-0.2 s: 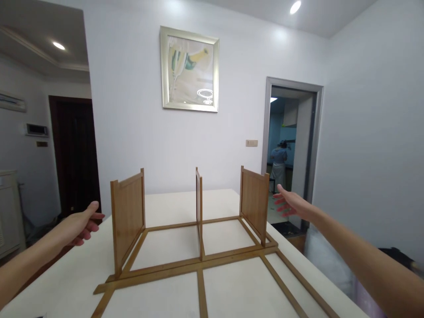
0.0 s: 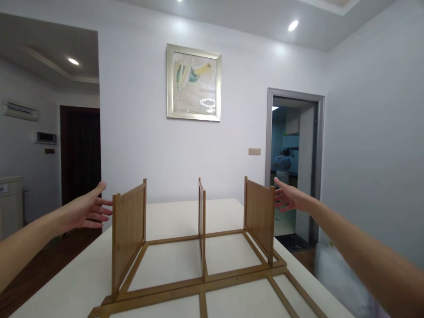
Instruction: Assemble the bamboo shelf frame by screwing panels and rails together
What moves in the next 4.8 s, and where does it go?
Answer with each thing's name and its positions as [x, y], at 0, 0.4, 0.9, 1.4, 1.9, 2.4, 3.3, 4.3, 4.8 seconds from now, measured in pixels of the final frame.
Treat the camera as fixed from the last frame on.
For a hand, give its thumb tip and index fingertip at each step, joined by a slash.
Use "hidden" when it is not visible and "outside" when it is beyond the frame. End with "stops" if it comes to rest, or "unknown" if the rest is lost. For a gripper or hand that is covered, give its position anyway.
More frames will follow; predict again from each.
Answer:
bamboo shelf assembly with three panels: [202, 232] [202, 232] [202, 230] [202, 223] [203, 210] [201, 206] [201, 226] stops
right hand: [273, 179]/[271, 195] [254, 189]/[257, 190] [254, 193]/[257, 191] [255, 190]/[257, 186] [257, 194]/[260, 191] [259, 200]/[261, 202] [263, 231]/[262, 235] [269, 249]/[268, 248] [307, 293]/[308, 287]

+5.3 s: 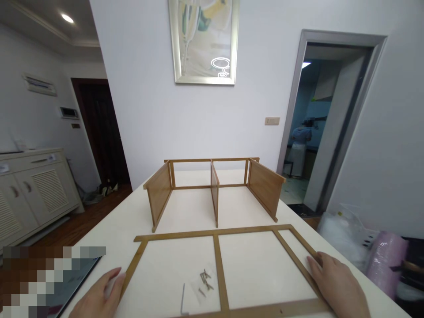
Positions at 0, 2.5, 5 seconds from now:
bamboo ladder-style side frame: [221, 272] [221, 293] [225, 238]
right hand: [310, 254]/[314, 256] [326, 260]/[327, 268] [321, 225]/[321, 220]

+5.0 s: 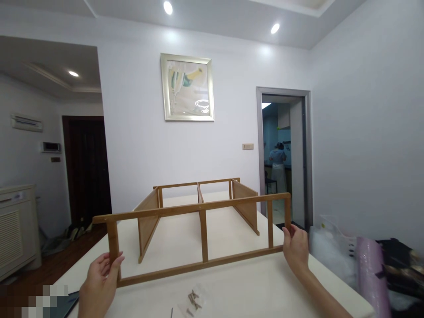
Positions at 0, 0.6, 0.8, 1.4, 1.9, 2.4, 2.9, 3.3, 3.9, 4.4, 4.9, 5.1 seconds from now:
bamboo shelf assembly with three panels: [201, 200] [201, 200] [201, 200] [201, 200] [201, 200] [201, 200] [200, 205] [199, 212] [200, 219] stops
bamboo ladder-style side frame: [203, 236] [206, 236] [206, 235] [203, 233] [204, 230] [205, 227] [206, 227] [207, 233] [210, 244] [211, 246] [211, 246] [212, 250]
right hand: [285, 227]/[287, 225] [279, 227]/[281, 227] [277, 227]/[280, 227] [270, 227]/[272, 225] [265, 225]/[269, 222] [258, 223]/[263, 218] [253, 223]/[255, 223] [257, 229]/[260, 230] [265, 237]/[268, 237] [267, 237]/[270, 237] stops

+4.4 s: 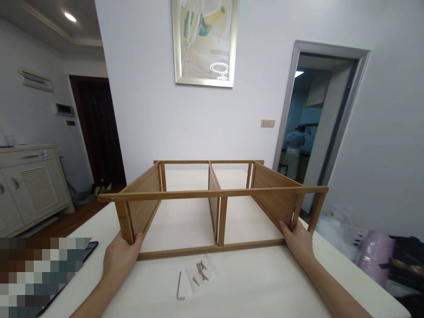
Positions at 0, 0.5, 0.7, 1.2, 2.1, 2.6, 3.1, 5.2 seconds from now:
bamboo shelf assembly with three panels: [213, 196] [213, 196] [214, 198] [216, 201] [215, 198] [215, 194] [216, 195] [214, 185]
bamboo ladder-style side frame: [222, 221] [222, 221] [223, 225] [225, 232] [222, 227] [222, 226] [223, 226] [218, 228]
left hand: [140, 231]/[134, 236] [139, 232]/[134, 236] [138, 235]/[133, 239] [136, 240]/[131, 244] [136, 241]/[129, 247] [133, 240]/[128, 244] [134, 239]/[130, 241] [209, 203]/[223, 185]
right hand: [283, 220]/[286, 221] [282, 221]/[286, 220] [284, 222]/[287, 223] [293, 230]/[311, 226] [265, 286]/[265, 272] unknown

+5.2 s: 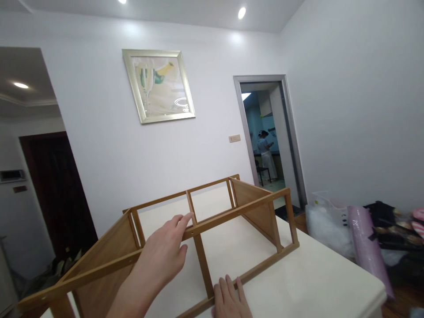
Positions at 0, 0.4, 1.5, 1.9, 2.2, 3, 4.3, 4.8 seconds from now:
left hand: [182, 240]/[194, 215] [187, 232]/[200, 219] [181, 235]/[195, 224] [183, 238]/[197, 221] [189, 237]/[195, 222] stops
right hand: [214, 299]/[214, 283] [217, 297]/[217, 283] [207, 316]/[215, 285] [213, 315]/[216, 289] [212, 316]/[214, 291] [210, 314]/outside outside outside

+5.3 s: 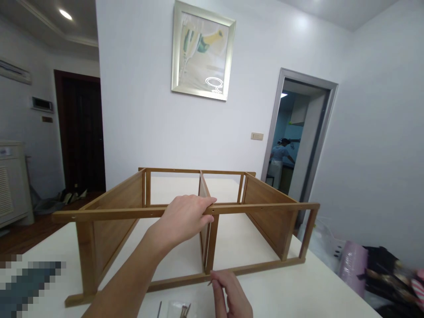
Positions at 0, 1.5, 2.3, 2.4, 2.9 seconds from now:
bamboo ladder-style side frame: [212, 242] [211, 249] stops
small screw: [210, 283] [212, 217] [211, 213] stops
right hand: [218, 281]/[210, 275] [218, 215]/[213, 214] [216, 215]/[211, 217] [216, 214]/[212, 221] [215, 215]/[208, 219]

